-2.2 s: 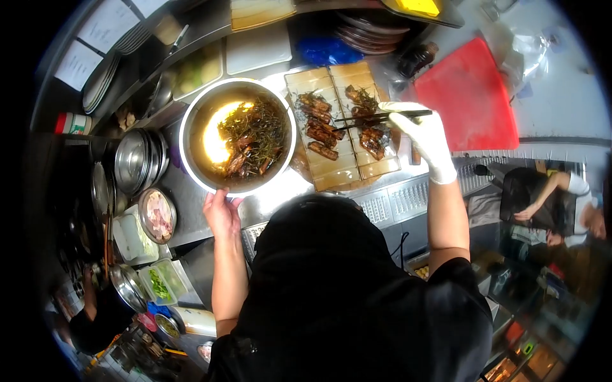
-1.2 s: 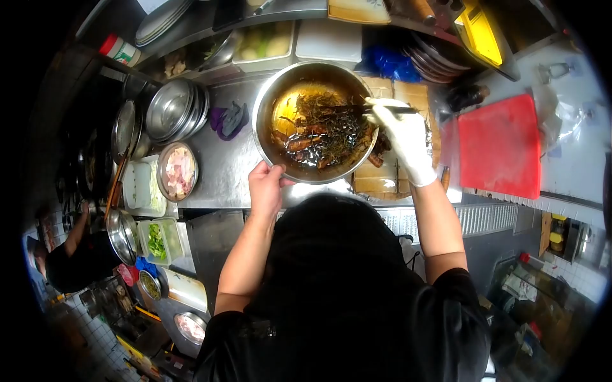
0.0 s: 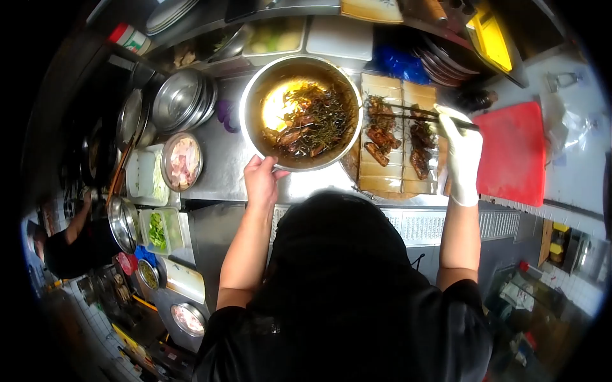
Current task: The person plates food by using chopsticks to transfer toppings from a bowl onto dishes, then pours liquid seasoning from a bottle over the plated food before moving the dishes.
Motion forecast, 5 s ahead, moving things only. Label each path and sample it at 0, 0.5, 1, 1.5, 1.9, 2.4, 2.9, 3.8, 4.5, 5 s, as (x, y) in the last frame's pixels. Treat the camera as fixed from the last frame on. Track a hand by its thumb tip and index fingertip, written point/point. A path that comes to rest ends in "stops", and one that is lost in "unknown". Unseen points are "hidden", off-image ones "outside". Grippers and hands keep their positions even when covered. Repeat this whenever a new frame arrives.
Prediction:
large steel bowl of braised ribs and leaves: (300, 113) (313, 111) (317, 111) (319, 112) (321, 112) (322, 111) (325, 111) (328, 106) (324, 107) (325, 112)
pair of long dark chopsticks: (423, 117) (374, 129) (380, 135) (374, 124) (355, 143) (360, 128) (380, 125) (469, 160) (455, 160) (387, 133)
glazed pork rib piece: hidden hidden hidden hidden hidden (294, 134) (315, 118) (429, 136) (424, 141) (424, 141)
left hand: (273, 157)/(277, 150) (282, 155)/(286, 147) (285, 154)/(289, 146) (287, 155)/(290, 146) (290, 154)/(293, 148) (289, 155)/(294, 148) (291, 153)/(296, 146) (292, 145)/(294, 137) (291, 148)/(293, 139) (291, 154)/(295, 145)
right hand: (443, 117)/(439, 108) (384, 130)/(377, 119) (389, 138)/(383, 126) (397, 117)/(389, 114) (366, 142)/(360, 134) (375, 121)/(369, 117) (407, 121)/(398, 116) (481, 169)/(481, 163) (473, 170)/(473, 161) (407, 126)/(399, 123)

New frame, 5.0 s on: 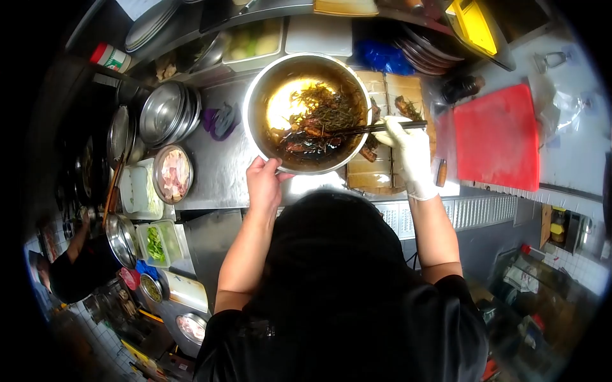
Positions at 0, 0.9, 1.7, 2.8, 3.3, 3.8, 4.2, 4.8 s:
large steel bowl of braised ribs and leaves: (307, 114) (285, 110) (316, 114) (313, 116) (304, 113) (290, 110) (294, 109) (306, 115)
pair of long dark chopsticks: (371, 129) (404, 153) (373, 117) (390, 103) (431, 101) (451, 126) (436, 119) (355, 127)
glazed pork rib piece: (315, 131) (367, 131) hidden hidden (370, 135) stops
glazed pork rib piece: hidden hidden hidden (332, 99) (371, 86) (405, 105) stops
glazed pork rib piece: hidden hidden hidden hidden hidden hidden (296, 129) (309, 129)
left hand: (277, 158)/(280, 150) (261, 157)/(262, 149) (281, 158)/(286, 151) (280, 160)/(285, 151) (273, 158)/(274, 149) (261, 155)/(261, 147) (265, 158)/(268, 148) (274, 160)/(278, 151)
right hand: (391, 121)/(383, 118) (410, 159)/(410, 151) (395, 109)/(386, 108) (414, 102)/(406, 98) (462, 106)/(455, 101) (469, 128)/(465, 125) (457, 122)/(453, 115) (361, 127)/(358, 119)

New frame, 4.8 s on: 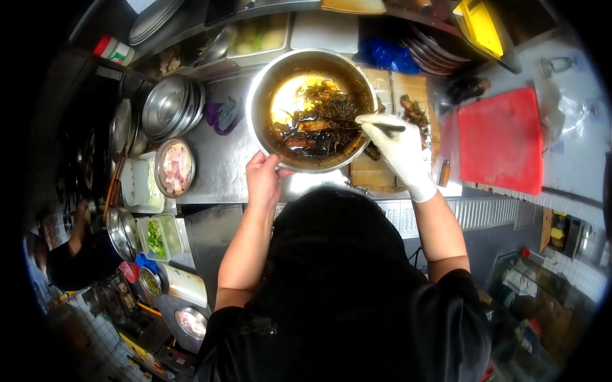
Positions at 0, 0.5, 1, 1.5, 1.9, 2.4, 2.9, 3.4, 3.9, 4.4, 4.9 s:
large steel bowl of braised ribs and leaves: (312, 111) (311, 111) (306, 112) (291, 106) (292, 104) (325, 104) (332, 104) (339, 101) (336, 100) (325, 100) (320, 104)
pair of long dark chopsticks: (361, 124) (371, 113) (385, 110) (425, 131) (421, 147) (371, 146) (417, 126) (469, 145) (487, 144) (484, 142) (478, 151)
glazed pork rib piece: (314, 125) (317, 115) (320, 105) (374, 114) (374, 132) hidden hidden hidden (374, 134) stops
glazed pork rib piece: hidden hidden (296, 136) (296, 136) (296, 136) (335, 120) (359, 112) (423, 123) (418, 126) stops
left hand: (278, 156)/(283, 146) (278, 156)/(282, 146) (272, 157)/(276, 149) (258, 155)/(259, 146) (261, 154)/(261, 146) (285, 153)/(290, 143) (288, 151)/(291, 142) (286, 145)/(287, 135) (281, 147)/(283, 137) (273, 152)/(271, 142) (269, 161)/(267, 149)
right hand: (367, 124)/(364, 117) (389, 107)/(383, 106) (404, 107)/(397, 105) (440, 136)/(438, 130) (430, 154)/(431, 145) (367, 149)/(364, 140) (447, 130)/(440, 123) (486, 149)/(481, 144) (502, 150)/(499, 142) (503, 153)/(498, 143) (496, 160)/(492, 152)

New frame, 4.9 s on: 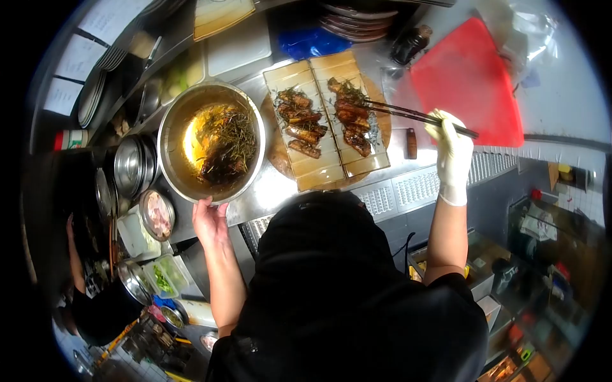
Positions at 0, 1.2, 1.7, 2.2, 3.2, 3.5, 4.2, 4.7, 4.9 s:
large steel bowl of braised ribs and leaves: (211, 142) (218, 138) (218, 153) (208, 182) (230, 173) stops
pair of long dark chopsticks: (421, 117) (351, 135) (270, 191) (233, 153) (265, 162) (276, 163) (265, 174) (270, 174) (273, 171)
left hand: (208, 197)/(205, 187) (211, 197)/(210, 188) (212, 206)/(213, 197) (211, 226)/(212, 221) (236, 208)/(236, 208) (229, 219)/(236, 221) (262, 236)/(264, 238) (286, 227)/(288, 227) (290, 226)/(291, 227)
right hand: (447, 121)/(441, 111) (388, 143)/(378, 127) (281, 194)/(269, 183) (240, 144)/(239, 137) (267, 157)/(265, 157) (268, 162)/(263, 160) (266, 178)/(262, 173) (268, 179)/(263, 177) (271, 175)/(265, 173)

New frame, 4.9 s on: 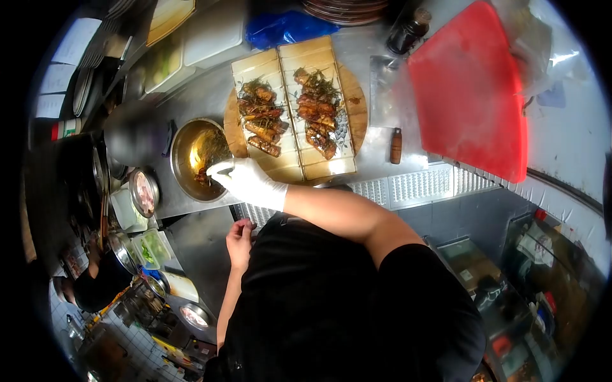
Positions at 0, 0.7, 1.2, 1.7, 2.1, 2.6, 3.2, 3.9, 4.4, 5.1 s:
pair of long dark chopsticks: (220, 172) (227, 163) (353, 113) (353, 114) (361, 89) (359, 87) (363, 99) (367, 88) (345, 105) (359, 93)
glazed pork rib piece: hidden hidden (306, 124) (307, 122) (311, 106) stops
left hand: (248, 221)/(251, 221) (250, 218)/(254, 220) (250, 208)/(255, 208) stops
right hand: (216, 177)/(213, 174) (222, 170)/(218, 166) (364, 101)/(358, 96) (361, 107)/(357, 99) (379, 79)/(374, 72) (381, 70)/(373, 66) (374, 92)/(368, 82) (386, 77)/(384, 71) (353, 105)/(349, 92) (375, 83)/(372, 75)

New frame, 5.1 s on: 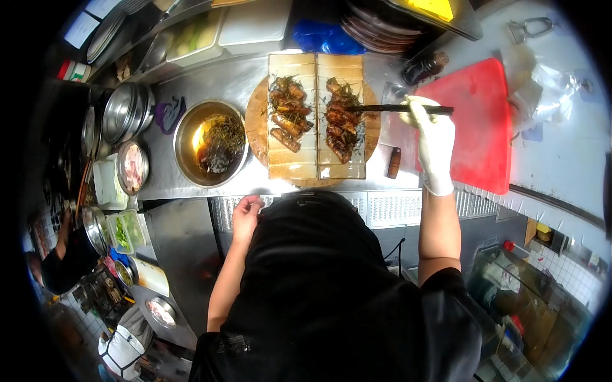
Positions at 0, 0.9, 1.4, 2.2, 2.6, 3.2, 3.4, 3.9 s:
pair of long dark chopsticks: (399, 109) (389, 97) (399, 95) (355, 75) (400, 98) (402, 126) (394, 130) (404, 121)
left hand: (259, 199)/(260, 199) (260, 197)/(262, 197) (260, 198)/(262, 199) (255, 202)/(258, 201) (260, 195)/(262, 195) (254, 195)/(256, 195) (245, 194)/(248, 194) (249, 189)/(252, 191)
right hand: (414, 104)/(410, 98) (398, 92)/(393, 86) (414, 88)/(407, 86) (369, 69)/(364, 66) (412, 93)/(406, 86) (418, 129)/(414, 118) (414, 135)/(409, 123) (424, 126)/(418, 115)

